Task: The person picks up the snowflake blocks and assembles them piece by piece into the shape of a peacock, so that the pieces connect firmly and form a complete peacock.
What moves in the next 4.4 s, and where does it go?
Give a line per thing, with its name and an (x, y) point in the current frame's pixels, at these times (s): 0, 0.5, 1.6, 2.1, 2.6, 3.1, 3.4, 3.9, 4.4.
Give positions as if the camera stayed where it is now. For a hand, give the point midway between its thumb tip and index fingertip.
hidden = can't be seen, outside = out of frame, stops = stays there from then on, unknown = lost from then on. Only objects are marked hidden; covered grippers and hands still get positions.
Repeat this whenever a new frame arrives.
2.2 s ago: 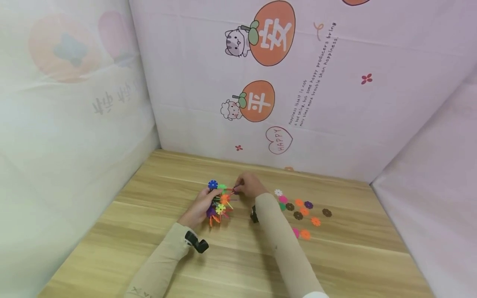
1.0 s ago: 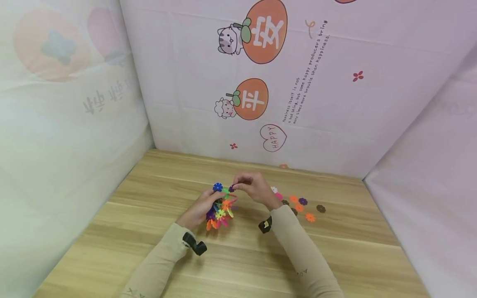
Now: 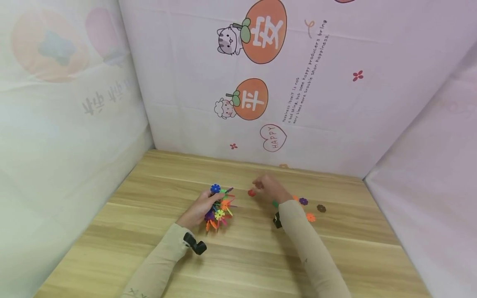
purple snowflake block: (230, 190) (232, 189) (236, 196) (237, 197) (236, 194) (237, 194) (234, 193) (232, 192) (237, 194)
red snowflake block: (252, 193) (252, 194) (234, 188) (232, 190) (231, 190) (233, 189) (230, 188) (228, 189) (233, 190)
white snowflake block: (273, 190) (273, 190) (273, 190) (273, 190) (273, 190) (273, 190) (273, 190) (273, 191) (257, 183)
right hand: (257, 188) (257, 195) (239, 186) (236, 187) (236, 188) (241, 184) (269, 180) (278, 190) (263, 183)

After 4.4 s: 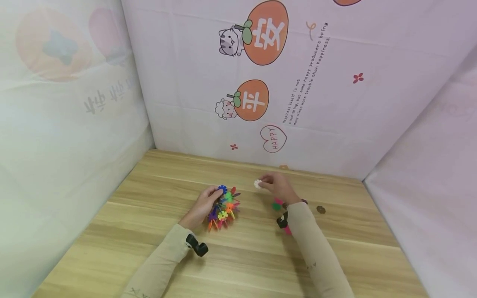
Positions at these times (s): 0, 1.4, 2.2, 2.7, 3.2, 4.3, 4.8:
white snowflake block: (258, 184) (228, 189) (233, 193) (236, 195) stops
brown snowflake block: (286, 204) (286, 204) (286, 204) (286, 206) (269, 193) (236, 187) (237, 190)
left hand: (228, 191) (227, 191) (232, 197) stops
right hand: (263, 184) (235, 189) (284, 196) (290, 209) (274, 193) (242, 187) (242, 190)

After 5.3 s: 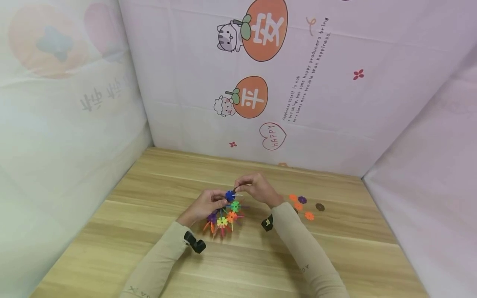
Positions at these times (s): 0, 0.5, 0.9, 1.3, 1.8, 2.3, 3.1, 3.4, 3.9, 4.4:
multicolored snowflake block peacock: (226, 214) (232, 211) (228, 196) (226, 199) (224, 201) (224, 196) stops
brown snowflake block: (236, 190) (231, 183) (217, 173) (214, 176) (208, 182) hidden hidden hidden hidden hidden
green snowflake block: (276, 204) (276, 204) (276, 204) (276, 204) (276, 204) (276, 204) (275, 202) (268, 203) (251, 205) (250, 209)
pink snowflake block: (279, 198) (279, 198) (279, 198) (279, 198) (279, 198) (279, 198) (288, 201) (284, 202) (264, 207) (259, 208)
left hand: (234, 199) (234, 195) (226, 185) (221, 186) (217, 185) (277, 202) (279, 204) (273, 201) (254, 203) (253, 206)
right hand: (240, 191) (248, 181) (276, 189) (289, 199) (285, 198) (282, 199) (294, 202) (288, 204) (271, 209) (266, 211)

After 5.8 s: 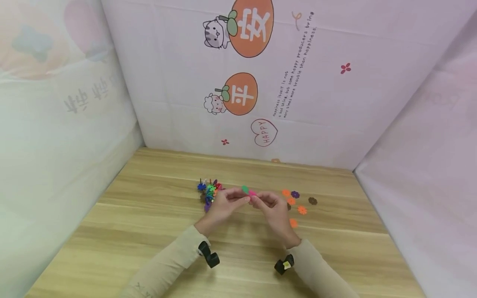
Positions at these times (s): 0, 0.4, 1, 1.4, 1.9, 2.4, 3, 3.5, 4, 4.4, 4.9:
green snowflake block: (245, 190) (242, 192) (240, 192) (241, 193) (241, 196) hidden hidden hidden hidden (247, 201) (249, 204)
pink snowflake block: (252, 195) (248, 198) (245, 199) (246, 199) (246, 200) (247, 199) (245, 199) (246, 200) (246, 200) (251, 205) (253, 202)
orange snowflake block: (291, 201) (291, 201) (291, 201) (292, 201) (293, 205) (269, 197) (255, 196) (254, 197) (254, 197) (258, 200) (255, 197)
left hand: (255, 197) (251, 199) (248, 201) (248, 200) (248, 201) (250, 199) (249, 199) (249, 201) (249, 200) (250, 203) (256, 208)
right hand: (258, 198) (280, 198) (296, 203) (296, 202) (298, 204) (274, 198) (261, 197) (259, 199) (258, 198) (263, 200) (269, 202)

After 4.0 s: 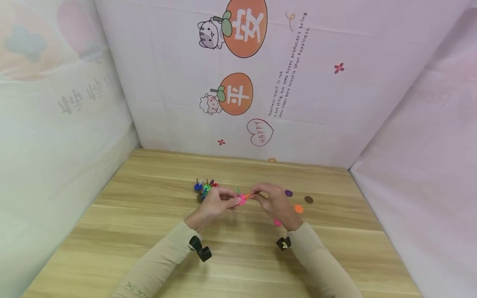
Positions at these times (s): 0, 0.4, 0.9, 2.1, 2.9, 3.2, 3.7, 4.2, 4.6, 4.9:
pink snowflake block: (242, 199) (247, 204) (249, 201) hidden (239, 186) (240, 185) (240, 191) (240, 202) (238, 198) (237, 197)
orange snowflake block: (249, 196) (253, 198) (250, 196) (242, 187) (238, 182) (240, 182) (237, 197) hidden hidden hidden
pink snowflake block: (277, 222) (277, 222) (277, 222) (256, 201) (249, 195) (249, 195) (253, 198) (254, 202) (252, 197) (250, 195)
left hand: (245, 199) (246, 202) (252, 207) (246, 197) (246, 191) (246, 191) (243, 203) (250, 205) (249, 202) (248, 200)
right hand: (254, 197) (259, 199) (265, 201) (261, 202) (255, 197) (254, 196) (258, 200) (259, 203) (276, 203) (293, 220)

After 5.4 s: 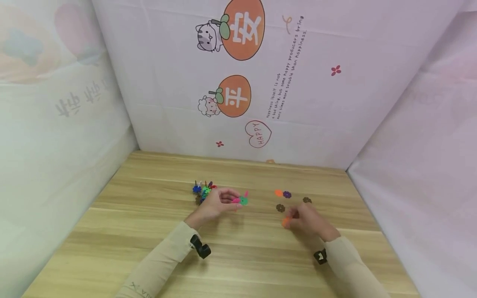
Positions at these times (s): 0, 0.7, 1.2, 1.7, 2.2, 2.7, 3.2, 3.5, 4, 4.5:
multicolored snowflake block peacock: (203, 192) (203, 192) (203, 192) (203, 192) (203, 192) (203, 192) (203, 192) (211, 199) (212, 189) (217, 176)
green snowflake block: (244, 201) (242, 198) (240, 199) (238, 198) (242, 211) (248, 213) (259, 208) (258, 209) (250, 203) (239, 192)
pink snowflake block: (236, 200) (233, 198) (233, 198) (231, 197) (236, 206) (244, 207) (256, 201) (255, 201) (250, 196) (239, 185)
orange snowflake block: (236, 209) (235, 207) (233, 207) (230, 208) (234, 209) (238, 211) (249, 203) (248, 205) (243, 198) (233, 192)
orange snowflake block: (286, 222) (251, 201) (247, 199) (244, 198) (247, 215) (252, 219) (262, 214) (260, 214) (251, 211) (238, 198)
left hand: (245, 201) (243, 198) (243, 200) (241, 199) (245, 210) (226, 197) (198, 195) (204, 198) (208, 189) (217, 184)
right hand: (290, 222) (256, 203) (251, 203) (249, 203) (245, 206) (250, 211) (261, 205) (260, 205) (254, 197) (246, 188)

